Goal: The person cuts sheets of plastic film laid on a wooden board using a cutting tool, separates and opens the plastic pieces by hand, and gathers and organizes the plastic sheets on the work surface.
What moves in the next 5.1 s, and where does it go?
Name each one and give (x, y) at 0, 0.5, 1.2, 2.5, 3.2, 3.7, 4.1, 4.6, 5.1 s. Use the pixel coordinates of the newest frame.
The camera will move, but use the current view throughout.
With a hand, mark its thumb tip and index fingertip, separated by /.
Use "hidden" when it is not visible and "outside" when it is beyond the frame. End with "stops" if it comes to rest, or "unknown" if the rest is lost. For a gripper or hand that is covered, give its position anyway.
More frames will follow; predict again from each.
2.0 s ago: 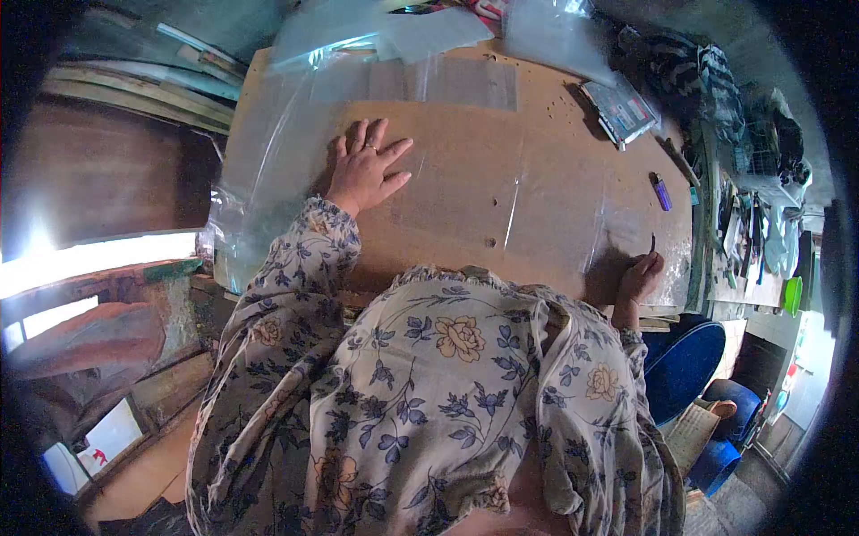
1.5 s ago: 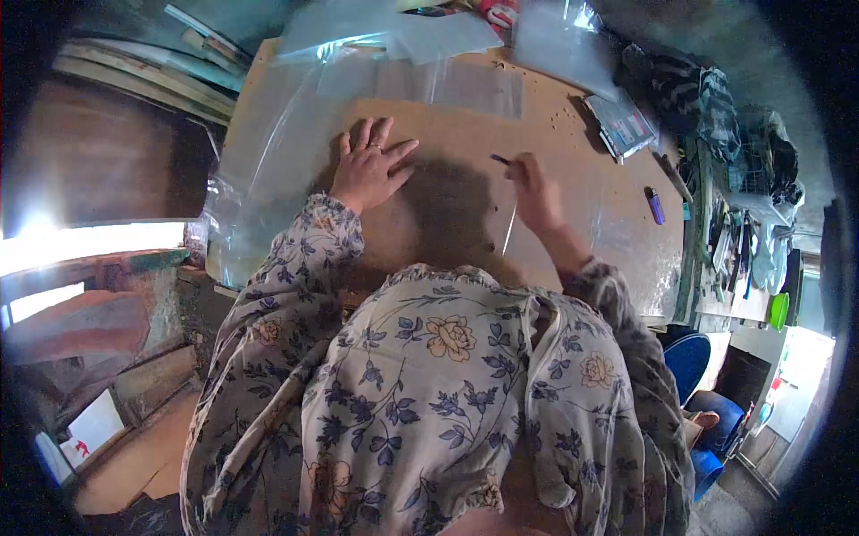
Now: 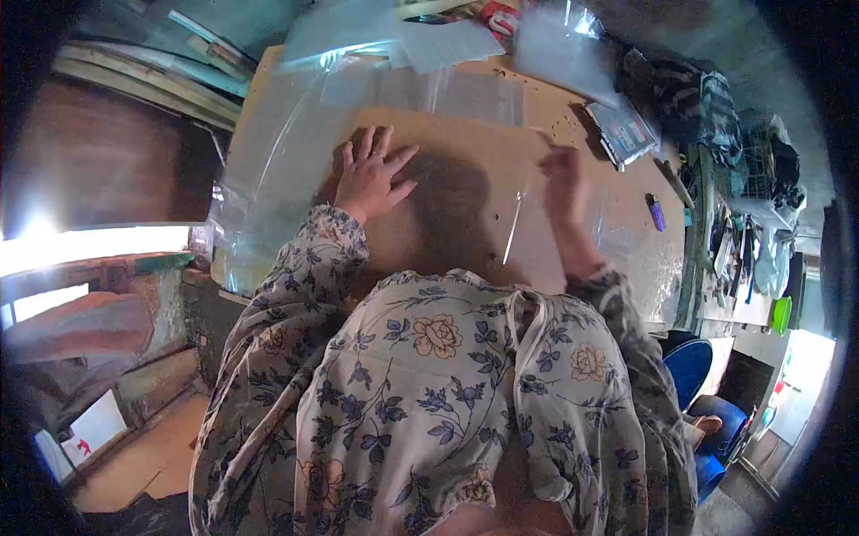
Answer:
thin dark cutting blade: (546, 141) (671, 310) (671, 296) hidden hidden (676, 301) stops
large clear plastic sheet: (507, 214) (507, 214) (534, 226) (235, 137) (258, 157) (305, 146) stops
folded clear plastic sheet: (459, 94) (459, 94) (459, 94) (459, 94) (451, 105) (496, 173) (487, 178) (490, 173) (535, 172)
folded clear plastic strips: (387, 88) hidden hidden hidden (379, 99) (458, 166) (474, 173) (475, 174) (458, 159)
left hand: (410, 183)/(414, 148) (407, 193)/(421, 160) (463, 203)/(462, 197) (169, 205)/(168, 202) (287, 206)/(268, 185) (439, 161)/(449, 172) (461, 187)/(489, 197) (474, 195)/(496, 214) (422, 144)/(430, 161)
right hand: (555, 155)/(552, 154) (672, 314)/(668, 316) (667, 292)/(669, 299) (307, 28)/(302, 27) (412, 111)/(413, 105) (483, 211)/(472, 198) (469, 243)/(475, 212) (493, 227)/(489, 220) (644, 164)/(643, 167)

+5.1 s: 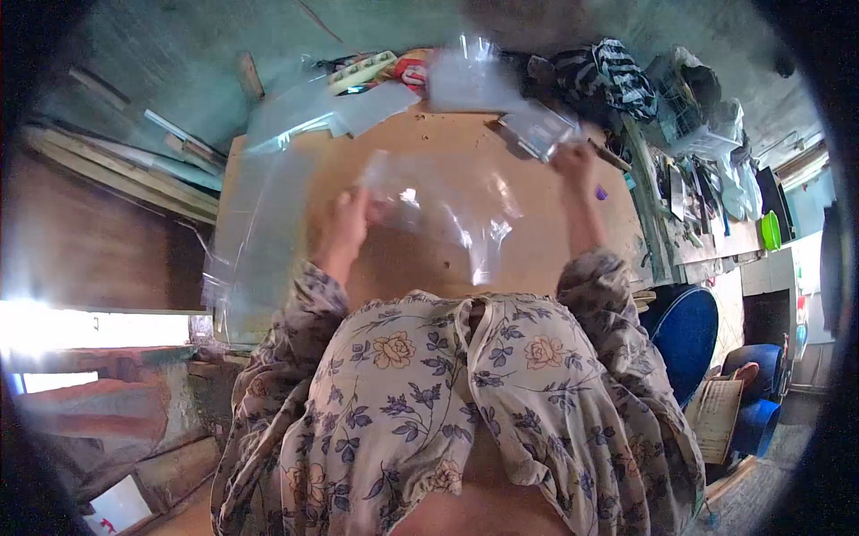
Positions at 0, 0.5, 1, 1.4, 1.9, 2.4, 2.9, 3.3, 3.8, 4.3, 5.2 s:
folded clear plastic sheet: (476, 194) (541, 183) (505, 161) (483, 164) (477, 200) (490, 150) (460, 173) (487, 197) (474, 235) (465, 236) (493, 232)
folded clear plastic strips: (396, 194) (348, 167) (335, 159) stops
left hand: (362, 188)/(373, 201) (280, 166)/(290, 166) (507, 177)/(504, 168) (471, 159)/(471, 168) (471, 183)/(446, 183) (496, 179)/(483, 167) (411, 132)/(410, 144) (440, 196)/(443, 199) (420, 200)/(418, 198) (416, 187)/(407, 181) (452, 238)/(452, 204)
right hand: (557, 145)/(558, 148) (616, 163)/(622, 162) (510, 159)/(509, 158) (486, 189)/(481, 182) (485, 182)/(490, 154) (490, 150)/(500, 157) (532, 158)/(538, 165) (541, 168)/(542, 174) (549, 213)/(553, 218) (524, 231)/(523, 230) (556, 199)/(554, 200)

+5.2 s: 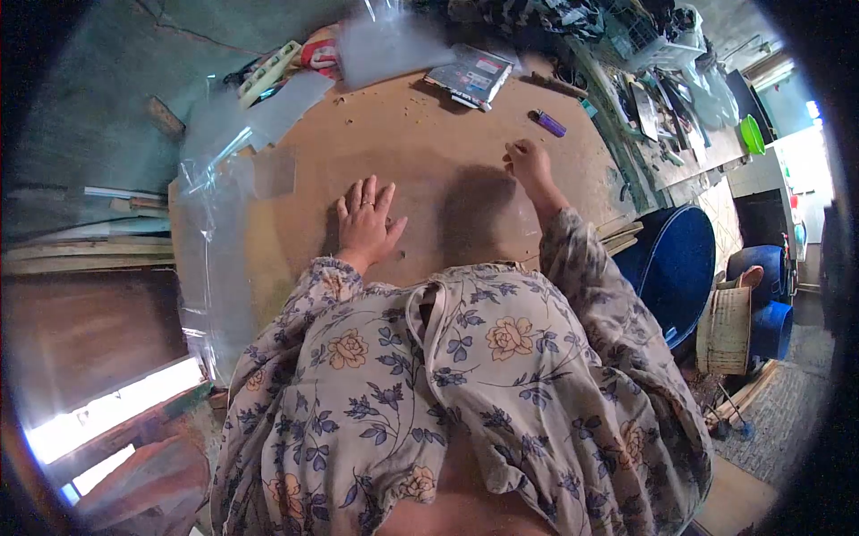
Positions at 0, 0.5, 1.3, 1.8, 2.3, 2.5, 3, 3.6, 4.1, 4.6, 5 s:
small bundle of clear plastic pieces: hidden hidden hidden hidden hidden (518, 64) (518, 64) (506, 67) (518, 17) (443, 73) (483, 85)
left hand: (398, 220)/(389, 184) (386, 220)/(370, 187) (362, 240)/(344, 206) (360, 238)/(346, 206) (361, 239)/(345, 206) (359, 240)/(343, 208) (358, 244)/(342, 208) (351, 259)/(335, 222) (353, 253)/(338, 215) (403, 151)/(379, 110) (451, 127)/(452, 133)
right hand: (506, 146)/(505, 148) (437, 215)/(442, 180) (487, 198)/(495, 164) (492, 192)/(498, 165) (495, 191)/(499, 167) (494, 193)/(497, 170) (527, 86)/(525, 66) (515, 72)/(515, 73) (530, 18)/(531, 21) (454, 89)/(460, 87) (506, 102)/(500, 101)

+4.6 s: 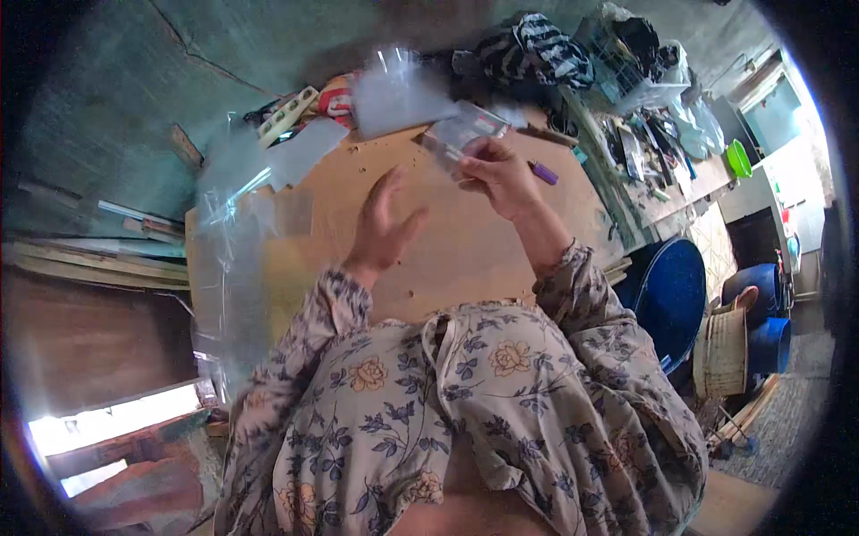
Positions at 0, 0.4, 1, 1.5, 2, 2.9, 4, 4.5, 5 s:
small bundle of clear plastic pieces: (456, 143) (486, 156) (538, 161) (501, 110) stops
small clear plastic piece: hidden (462, 185) (458, 169) (447, 176) (434, 177) (423, 184) (486, 219) (477, 213) (475, 211)
left hand: (423, 208)/(403, 170) (461, 188)/(462, 192) (469, 171)/(468, 184) (450, 176)/(446, 182) (444, 185)/(435, 196) (445, 189)/(436, 203) (480, 233)/(473, 205) (472, 221)/(471, 194) (467, 218)/(467, 188)
right hand: (464, 155)/(469, 153) (505, 168)/(501, 166) (534, 160)/(532, 160) (502, 109)/(503, 109) (499, 116)/(517, 108) (452, 153)/(449, 145) (508, 250)/(506, 229) unknown

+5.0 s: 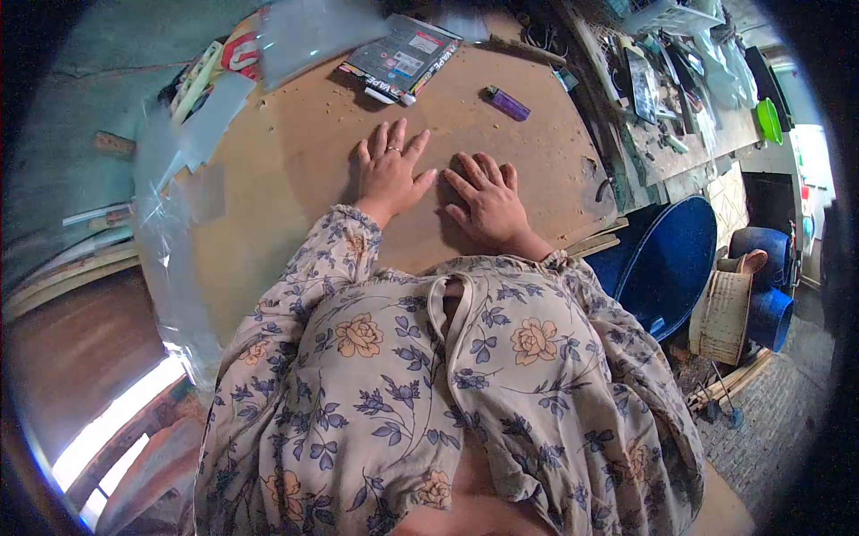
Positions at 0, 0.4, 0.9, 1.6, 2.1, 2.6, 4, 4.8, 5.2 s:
thin dark cutting blade: (601, 189) (601, 189) (601, 189) (603, 187) (592, 165) (447, 158) (532, 161) (539, 155) (549, 156)
left hand: (427, 171)/(424, 132) (429, 172)/(422, 138) (427, 174)/(420, 137) (427, 175)/(421, 136) (427, 175)/(419, 137) (426, 176)/(420, 137) (435, 186)/(430, 147) (315, 252)/(289, 220) (330, 252)/(339, 225)
right hand: (455, 208)/(453, 171) (454, 207)/(452, 169) (454, 205)/(452, 170) (601, 197)/(616, 198) (593, 177)/(596, 177) (458, 166)/(457, 160) (540, 174)/(540, 171) (541, 168)/(544, 162) (551, 168)/(555, 165)

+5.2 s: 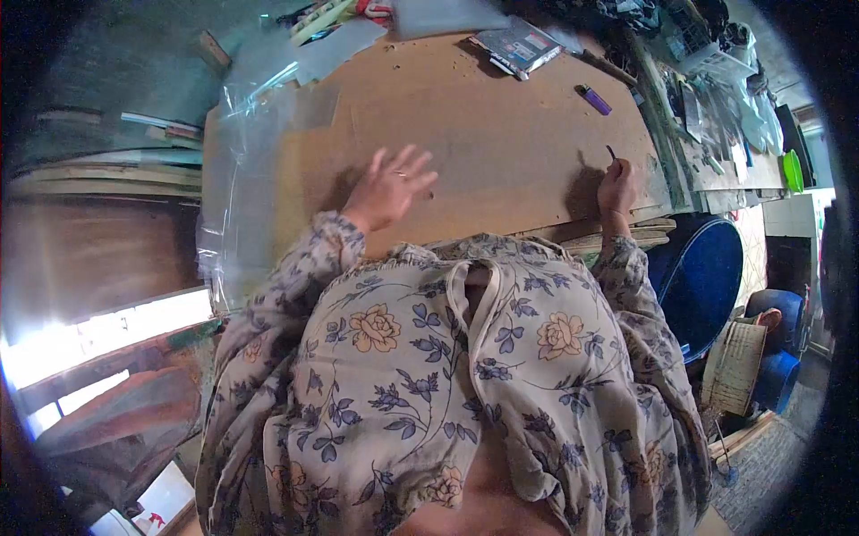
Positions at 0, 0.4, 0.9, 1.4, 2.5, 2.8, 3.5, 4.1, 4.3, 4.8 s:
thin dark cutting blade: (612, 154) (610, 154) (610, 157) (611, 158) (612, 159) (614, 159) (530, 137) (368, 154) stops
left hand: (408, 190)/(425, 165) (409, 159)/(424, 131) (350, 166)/(347, 148) (341, 178)/(333, 149) (347, 175)/(348, 150) (347, 175)/(346, 148) (348, 176)/(346, 149) (350, 177)/(348, 147) stops
right hand: (614, 163)/(616, 162) (613, 161)/(614, 161) (612, 164)/(614, 164) (611, 165)/(615, 165) (614, 165)/(617, 166) (615, 167)/(618, 166) (535, 148)/(532, 142) (377, 150)/(380, 148) stops

